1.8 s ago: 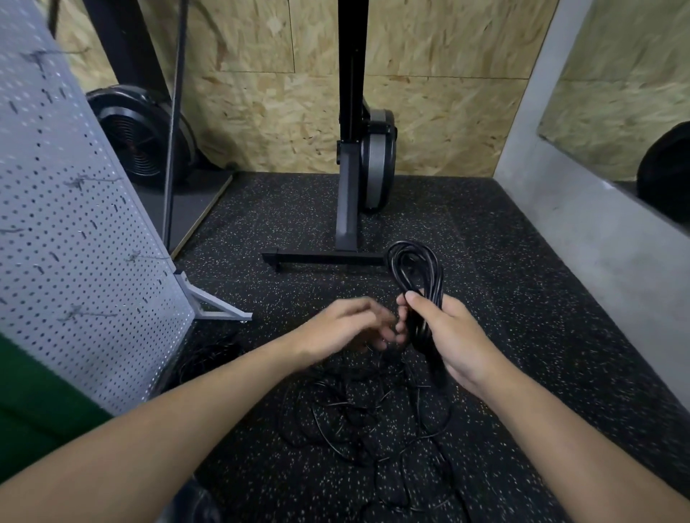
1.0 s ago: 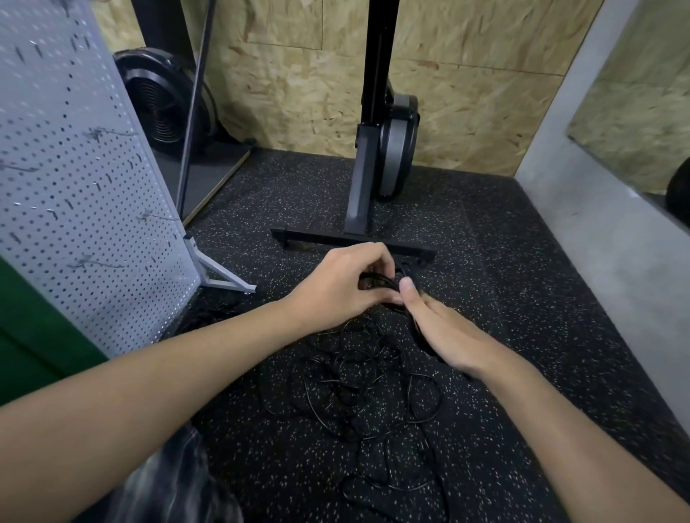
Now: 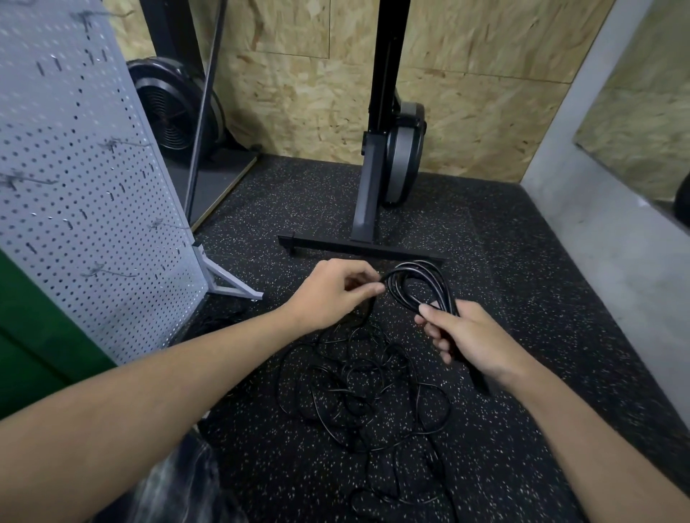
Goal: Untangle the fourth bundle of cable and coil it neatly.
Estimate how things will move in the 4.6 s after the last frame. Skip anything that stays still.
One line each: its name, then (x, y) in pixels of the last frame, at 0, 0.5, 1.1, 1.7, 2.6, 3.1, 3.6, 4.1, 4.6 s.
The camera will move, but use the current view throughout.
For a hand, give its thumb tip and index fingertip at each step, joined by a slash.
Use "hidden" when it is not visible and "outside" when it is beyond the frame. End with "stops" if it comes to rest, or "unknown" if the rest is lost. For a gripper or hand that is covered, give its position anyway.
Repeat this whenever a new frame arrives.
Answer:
black power cable: (425, 293) (416, 288) (436, 278) (474, 275) (407, 308) (424, 297) (418, 289) (448, 271) (439, 292)
left hand: (381, 287)/(379, 285) (386, 271)/(385, 275) (391, 271)/(393, 285) (400, 341)/(392, 347) (394, 277)/(388, 267) (377, 284)/(372, 289) (383, 277)/(382, 283) (382, 348)/(393, 350) (399, 332)/(395, 330)
right hand: (419, 306)/(416, 327) (402, 301)/(394, 300) (418, 291)/(405, 298) (457, 281)/(460, 312) (397, 325)/(395, 340) (409, 317)/(414, 339) (401, 303)/(393, 296) (419, 282)/(420, 306) (430, 305)/(437, 315)

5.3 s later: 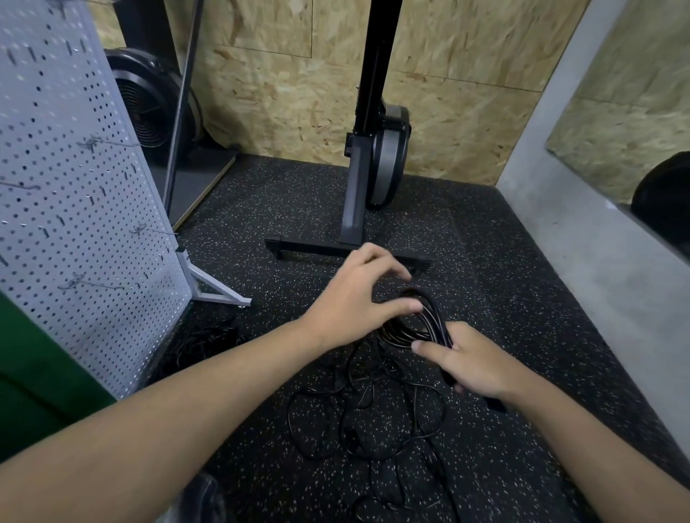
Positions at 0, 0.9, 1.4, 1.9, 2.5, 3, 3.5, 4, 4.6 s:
black power cable: (420, 324) (440, 294) (419, 300) (451, 283) (477, 287) (420, 334) (423, 320) (424, 306) (425, 306)
left hand: (417, 303)/(408, 282) (384, 279)/(380, 292) (384, 280)/(381, 290) (412, 368)/(417, 367) (413, 338)/(404, 341) (430, 326)/(412, 302) (374, 308)/(378, 308) (385, 288)/(381, 298) (386, 284)/(382, 294)
right hand: (411, 342)/(419, 354) (420, 303)/(423, 322) (399, 317)/(395, 331) (425, 288)/(417, 296) (459, 299)/(466, 311) (401, 355)/(405, 353) (412, 332)/(435, 355) (406, 317)/(411, 332) (403, 329)/(399, 328)

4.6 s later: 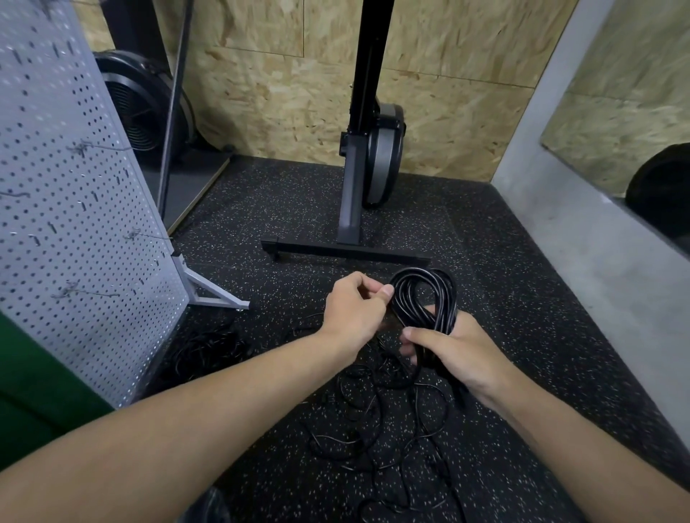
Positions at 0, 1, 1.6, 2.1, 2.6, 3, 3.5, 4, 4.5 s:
black power cable: (427, 306) (466, 292) (418, 327) (422, 320) (426, 304) (431, 312) (464, 291) (467, 305) (422, 338)
left hand: (387, 285)/(383, 295) (396, 348)/(387, 350) (429, 326)/(414, 297) (380, 309)/(376, 304) (391, 289)/(387, 299) (400, 293)/(393, 297) (399, 365)/(413, 351) (415, 335)/(407, 335) (426, 325)/(410, 303)
right hand: (405, 330)/(401, 329) (439, 303)/(444, 318) (404, 354)/(411, 355) (415, 350)/(419, 348) (399, 322)/(406, 319) (406, 331)/(405, 335) (433, 298)/(425, 295) (439, 316)/(445, 326) (403, 361)/(411, 368)

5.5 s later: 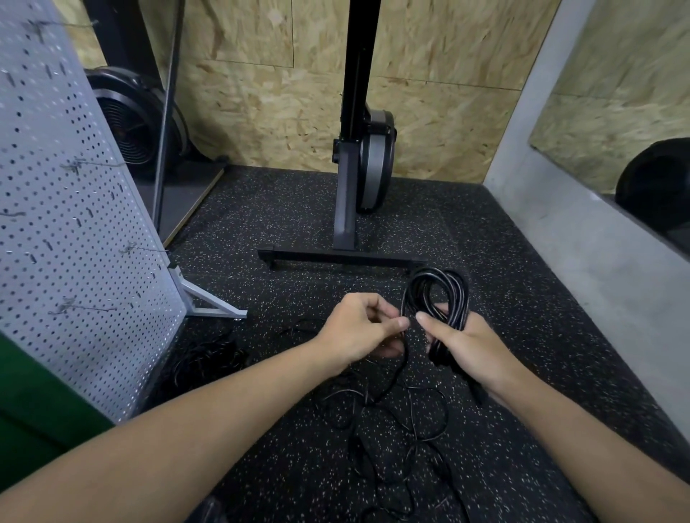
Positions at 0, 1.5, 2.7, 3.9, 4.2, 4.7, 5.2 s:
black power cable: (441, 307) (469, 299) (444, 305) (446, 295) (462, 294) (433, 316) (417, 341)
left hand: (404, 322)/(395, 323) (418, 318)/(417, 316) (392, 307)/(383, 316) (383, 393)/(390, 390) (373, 362)/(374, 363) (421, 308)/(412, 296) (414, 330)/(434, 299)
right hand: (414, 311)/(418, 327) (444, 298)/(447, 314) (425, 326)/(433, 332) (417, 316)/(413, 307) (438, 323)/(438, 329) (397, 350)/(412, 346) (418, 375)/(426, 366)

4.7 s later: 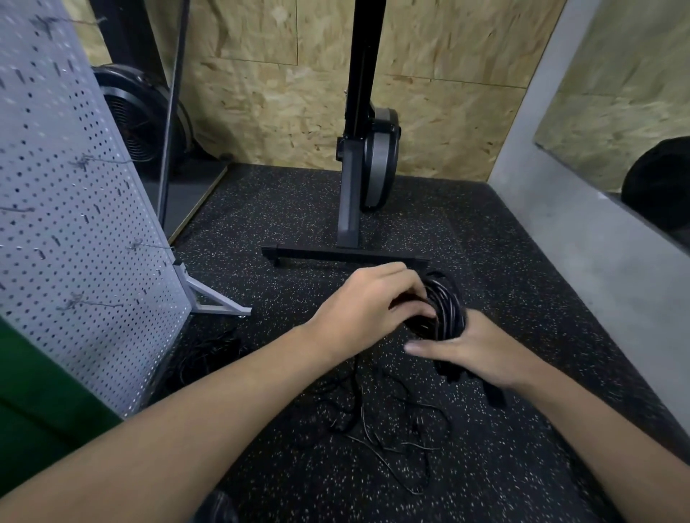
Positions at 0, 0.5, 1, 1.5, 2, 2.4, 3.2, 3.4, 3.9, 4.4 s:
black power cable: (440, 313) (423, 338) (433, 323) (423, 307) (429, 304) (450, 281) (440, 325) (432, 339) (437, 324) (422, 316)
left hand: (427, 305)/(418, 293) (420, 327)/(441, 296) (405, 348)/(403, 315) (397, 318)/(409, 340) (400, 303)/(394, 306) (409, 389)/(422, 392) (437, 321)/(412, 303) (434, 336)/(410, 311) (393, 305)/(390, 305) (395, 283)/(397, 292)
right hand: (403, 346)/(418, 344) (424, 372)/(432, 363) (438, 353)/(435, 343) (413, 337)/(425, 314) (407, 339)/(411, 313) (422, 304)/(425, 300) (413, 348)/(428, 350) (416, 365)/(429, 363) (421, 339)/(431, 346) (396, 341)/(397, 327)

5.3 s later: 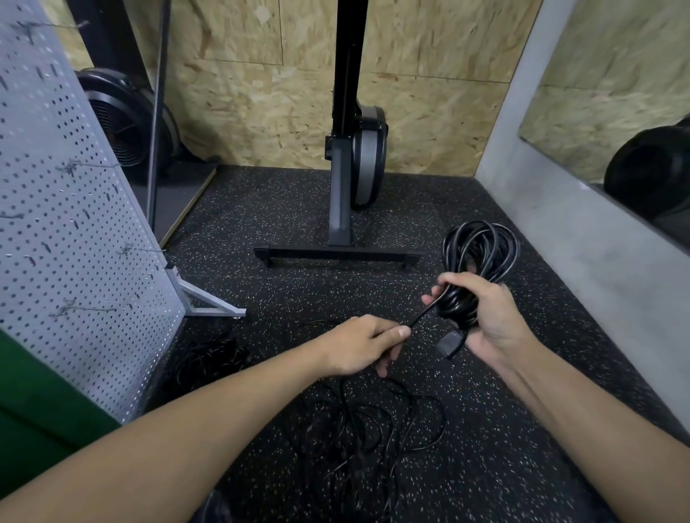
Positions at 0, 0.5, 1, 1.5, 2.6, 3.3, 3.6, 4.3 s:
black power cable: (477, 267) (456, 280) (451, 314) (434, 328) (432, 282) (426, 310) (385, 360) (424, 285)
left hand: (408, 327)/(393, 358) (419, 327)/(414, 332) (381, 271)/(383, 281) (400, 296)/(374, 332) (410, 315)/(417, 320) (410, 333)/(406, 336) (424, 340)/(392, 311) (389, 315)/(388, 347)
right hand: (440, 278)/(435, 280) (431, 300)/(440, 295) (437, 342)/(446, 344) (438, 357)/(442, 347) (433, 311)/(445, 290) (437, 329)/(447, 305) (404, 375)/(406, 358) (418, 319)/(423, 281)

